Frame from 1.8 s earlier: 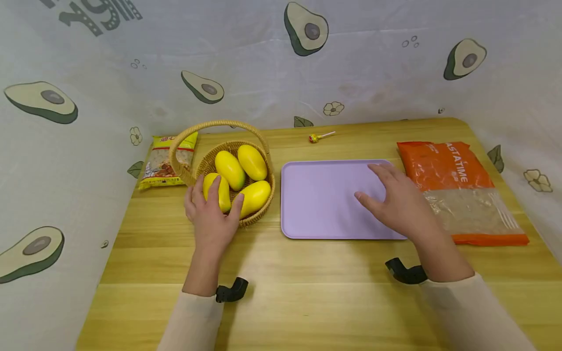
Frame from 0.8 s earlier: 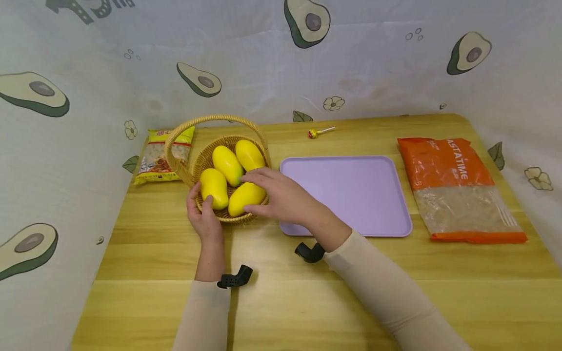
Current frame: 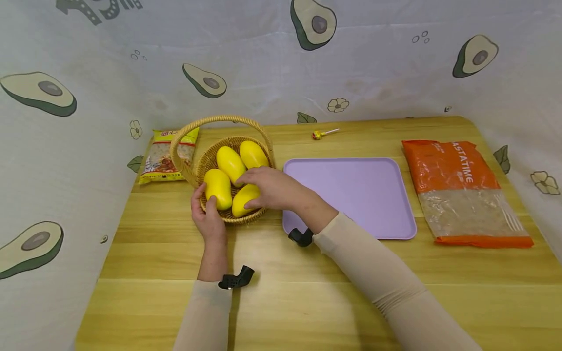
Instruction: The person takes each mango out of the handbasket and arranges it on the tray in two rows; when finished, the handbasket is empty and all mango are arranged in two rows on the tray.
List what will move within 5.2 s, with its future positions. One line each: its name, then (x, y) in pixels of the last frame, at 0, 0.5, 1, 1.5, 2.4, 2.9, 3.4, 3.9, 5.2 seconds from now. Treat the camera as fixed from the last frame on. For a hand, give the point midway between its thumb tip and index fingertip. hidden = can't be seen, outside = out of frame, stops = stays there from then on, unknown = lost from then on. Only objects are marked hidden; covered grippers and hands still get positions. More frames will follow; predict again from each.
yellow mango: (246, 199) (247, 200) (246, 200) (246, 202) (257, 178) (296, 197) (316, 168) (306, 157) (295, 168)
right hand: (250, 197) (254, 197) (255, 199) (256, 201) (269, 180) (308, 196) (326, 157) (316, 144) (304, 153)

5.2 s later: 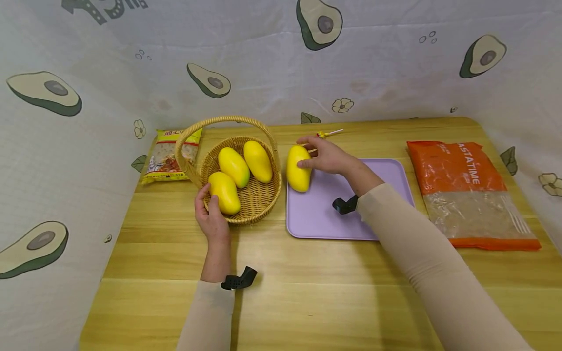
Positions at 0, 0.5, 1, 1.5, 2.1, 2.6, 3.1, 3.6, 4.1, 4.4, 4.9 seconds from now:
right hand: (307, 154) (309, 153) (310, 153) (308, 154) (309, 153) (317, 158) (291, 193) (249, 195) (232, 190) (229, 190) (226, 190)

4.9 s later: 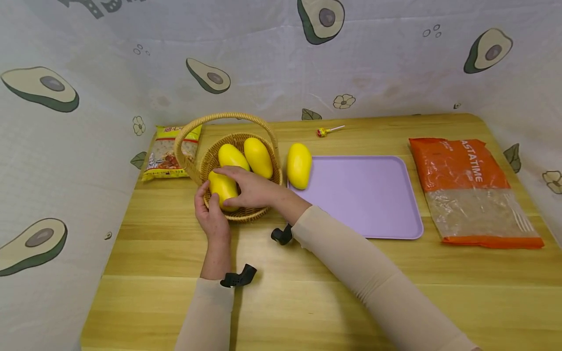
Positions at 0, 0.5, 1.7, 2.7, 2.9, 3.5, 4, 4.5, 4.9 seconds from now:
yellow mango: (224, 190) (224, 190) (228, 190) (277, 210) (294, 207) (338, 158) (349, 157) (352, 163) (351, 165)
right hand: (227, 187) (227, 186) (231, 187) (285, 210) (303, 203) (356, 153) (367, 150) (369, 156) (368, 157)

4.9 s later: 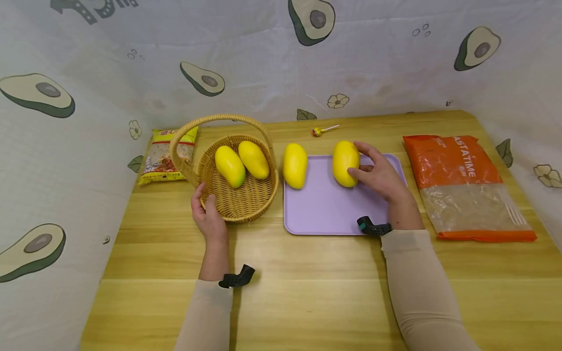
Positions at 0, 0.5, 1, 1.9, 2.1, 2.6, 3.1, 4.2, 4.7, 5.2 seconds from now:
right hand: (363, 155) (365, 155) (365, 157) (366, 157) (367, 157) (369, 151) (315, 188) (229, 173) (226, 169) (226, 167)

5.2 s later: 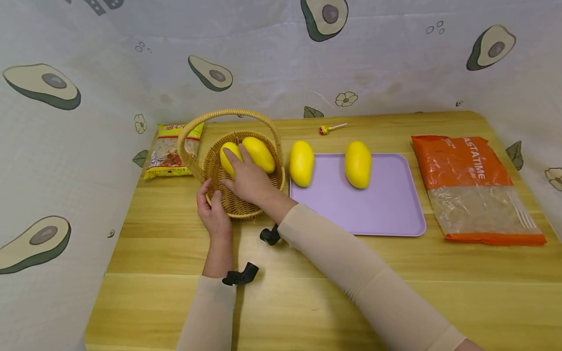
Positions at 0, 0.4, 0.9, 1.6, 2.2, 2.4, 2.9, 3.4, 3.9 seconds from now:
yellow mango with a green tip: (231, 161) (230, 160) (230, 162) (227, 161) (274, 194) (292, 198) (312, 183) (317, 185) (311, 199)
right hand: (232, 164) (235, 163) (236, 163) (239, 165) (290, 196) (308, 192) (326, 176) (329, 172) (318, 187)

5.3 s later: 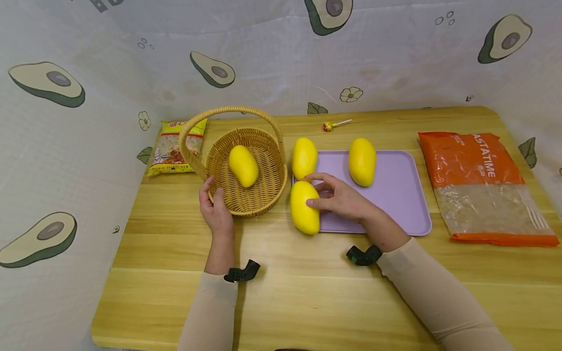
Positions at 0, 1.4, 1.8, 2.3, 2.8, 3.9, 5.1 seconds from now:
right hand: (317, 192) (322, 193) (323, 193) (321, 191) (266, 211) (234, 155) (244, 158)

